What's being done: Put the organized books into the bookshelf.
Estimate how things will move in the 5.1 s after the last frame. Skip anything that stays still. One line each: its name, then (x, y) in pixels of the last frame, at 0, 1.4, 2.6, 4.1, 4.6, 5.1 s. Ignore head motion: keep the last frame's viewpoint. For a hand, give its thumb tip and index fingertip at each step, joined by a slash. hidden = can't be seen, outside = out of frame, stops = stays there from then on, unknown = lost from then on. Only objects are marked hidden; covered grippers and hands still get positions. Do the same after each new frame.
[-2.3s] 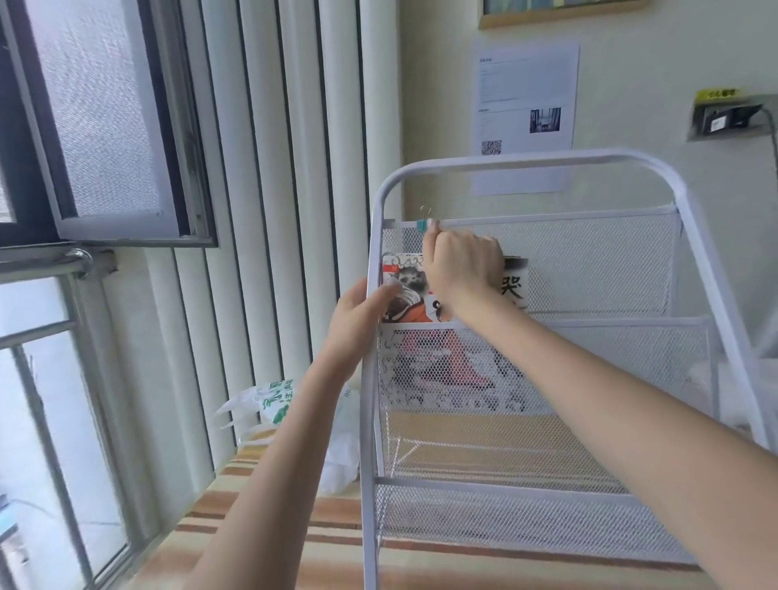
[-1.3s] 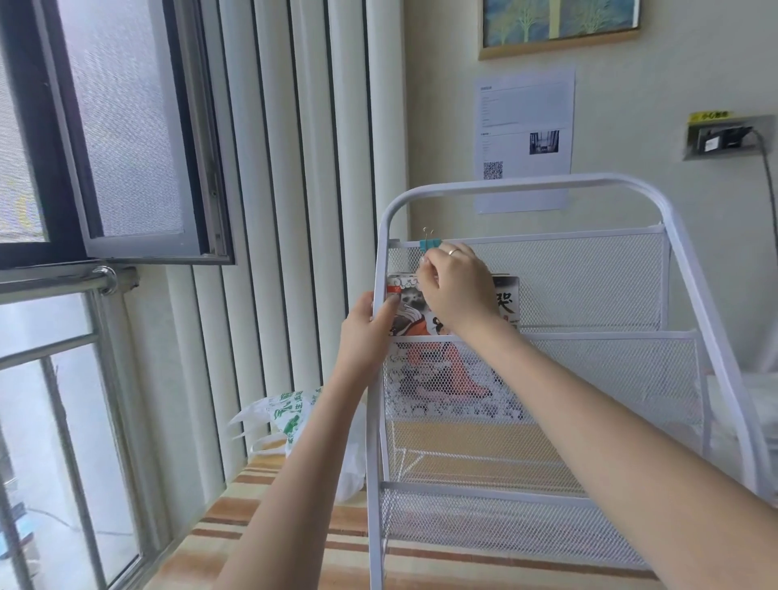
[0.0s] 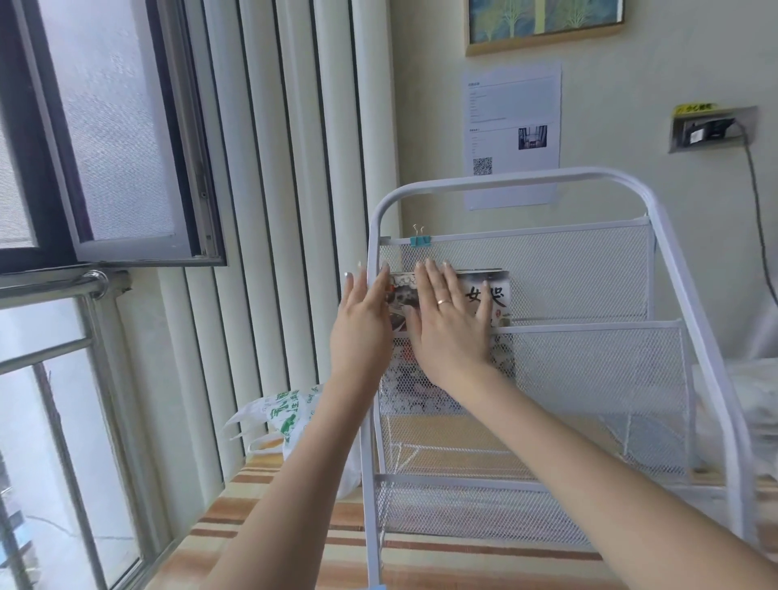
stack of gray ink-painting picture books (猴子捞月): hidden outside outside outside (595, 291) (606, 253)
left hand: (376, 295)/(383, 258) outside outside outside (571, 186)/(527, 208) (580, 186)/(551, 220)
right hand: (408, 301)/(422, 261) outside outside (705, 559)/(675, 575) (600, 104)/(615, 203) (592, 136)/(608, 196)

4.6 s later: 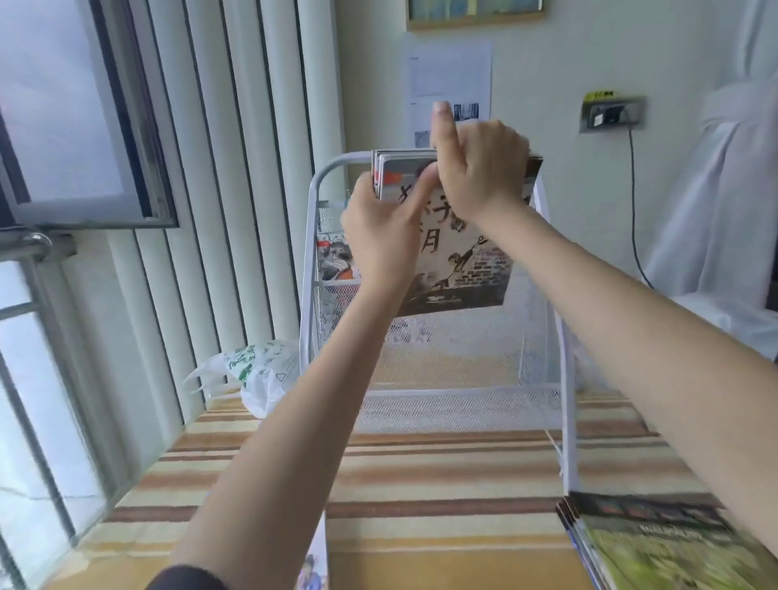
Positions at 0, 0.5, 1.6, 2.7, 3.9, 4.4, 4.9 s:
stack of gray ink-painting picture books (猴子捞月): (447, 234) (488, 212) (481, 278) stops
stack of blue storybooks (成语故事): (314, 566) (314, 566) (314, 566) (314, 566) outside outside (390, 570)
left hand: (434, 160)/(413, 176) (472, 160)/(455, 187) (454, 227)/(443, 194) (431, 364)/(412, 323) (204, 556)/(236, 539) (258, 521)/(250, 481) (357, 472)/(340, 429)
right hand: (441, 104)/(460, 173) (476, 120)/(491, 169) (456, 224)/(456, 193) (434, 365)/(442, 330) outside/(303, 545) (348, 514)/(347, 497) (456, 458)/(446, 442)

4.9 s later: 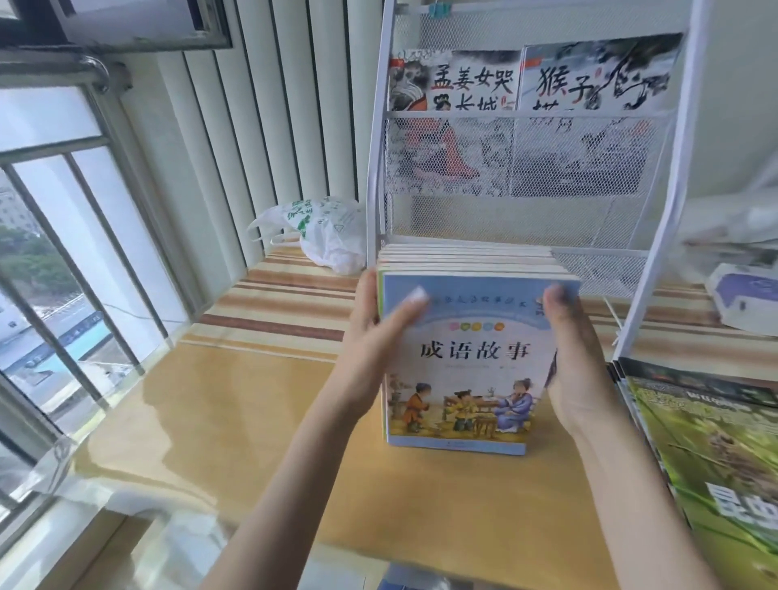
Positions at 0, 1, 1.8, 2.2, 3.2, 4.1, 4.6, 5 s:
stack of blue storybooks (成语故事): (464, 365) (466, 340) (455, 119) (446, 183) (436, 197) stops
left hand: (431, 291)/(409, 261) (437, 268)/(425, 265) (427, 26)/(419, 70) (430, 91)/(415, 117) (387, 106)/(380, 149) (374, 216)/(370, 252) (374, 216)/(366, 251) (524, 315)/(481, 291)
right hand: (541, 286)/(520, 283) (574, 232)/(568, 287) outside/(539, 63) (530, 83)/(516, 132) (468, 121)/(467, 106) (645, 230)/(624, 286) (632, 239)/(618, 278) (639, 304)/(666, 289)

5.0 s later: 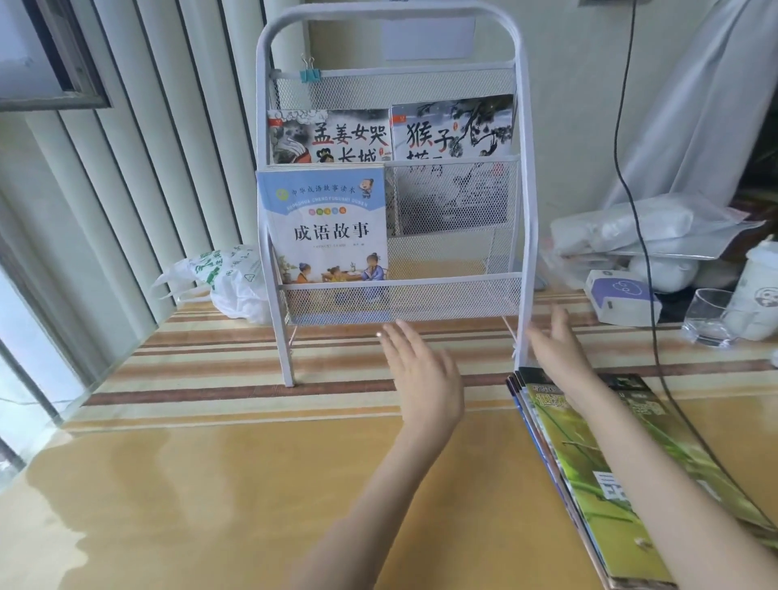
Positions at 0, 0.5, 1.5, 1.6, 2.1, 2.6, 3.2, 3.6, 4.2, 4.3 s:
stack of green insect encyclopedias (昆虫世界): (614, 468) (654, 483) (595, 369) (573, 361) (520, 330) (514, 342) (515, 330) (466, 338) (456, 77) (462, 105)
left hand: (430, 344)/(390, 326) (533, 383)/(520, 383) (475, 287)/(456, 259) (455, 256)/(449, 250) (434, 255)/(439, 267) (461, 260)/(443, 262) (449, 285)/(438, 300) (416, 334)/(411, 334) (421, 75)/(405, 105) (438, 97)/(406, 117)
right hand: (525, 319)/(546, 301) (619, 417)/(631, 386) (557, 318)/(565, 316) (554, 284)/(550, 298) (582, 242)/(553, 275) (557, 232)/(546, 245) (539, 266)/(534, 267) (505, 282)/(507, 282) outside/(529, 10) (522, 14)/(519, 37)

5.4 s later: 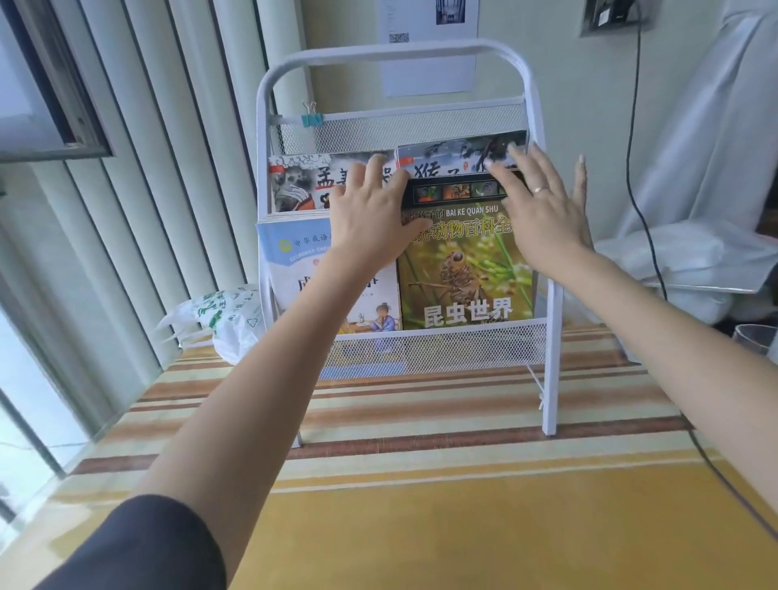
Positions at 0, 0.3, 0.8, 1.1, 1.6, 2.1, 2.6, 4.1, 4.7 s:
stack of picture books with red-robed woman cover (孟姜女哭长城): (314, 190) (314, 190) (314, 190) (314, 190) (314, 190) (314, 190) (360, 196) (351, 192) (329, 191)
stack of gray ink-painting picture books (猴子捞月): (462, 161) (462, 161) (462, 161) (462, 161) (462, 161) (493, 160) (498, 161) (518, 159) (476, 160)
left hand: (431, 219)/(403, 170) (299, 203)/(253, 165) (292, 304)/(304, 313) (284, 309)/(304, 335) (278, 318)/(289, 328) (269, 317)/(275, 320) (370, 177)/(369, 154) (354, 130)/(351, 166) (295, 211)/(285, 178)
right hand: (513, 199)/(494, 163) (542, 259)/(579, 221) (546, 280)/(541, 321) (553, 298)/(552, 323) (564, 243)/(599, 216) (388, 149)/(408, 140) (386, 143)/(409, 145) (408, 130)/(411, 115) (404, 221)/(421, 177)

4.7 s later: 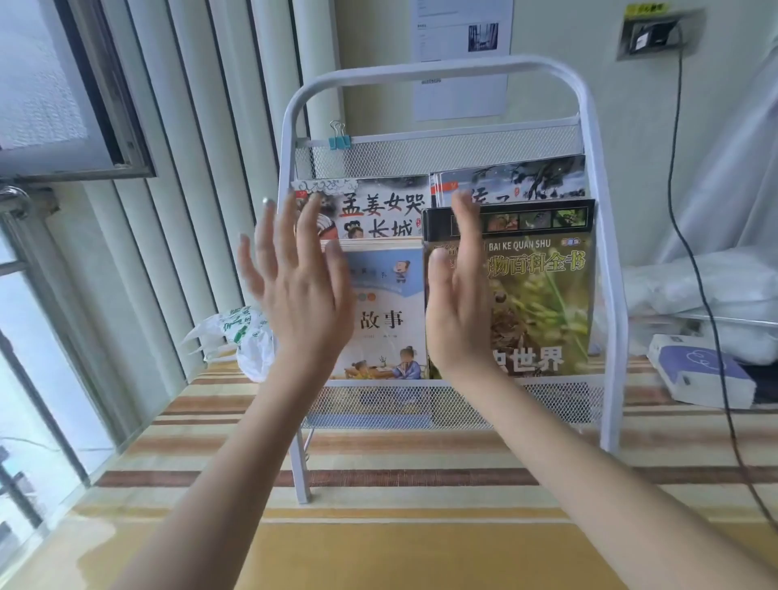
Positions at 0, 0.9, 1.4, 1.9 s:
left hand: (325, 235)/(316, 201) (333, 267)/(321, 243) stops
right hand: (436, 247)/(454, 202) (415, 201)/(411, 196) (419, 202)/(405, 203) (424, 201)/(414, 209)

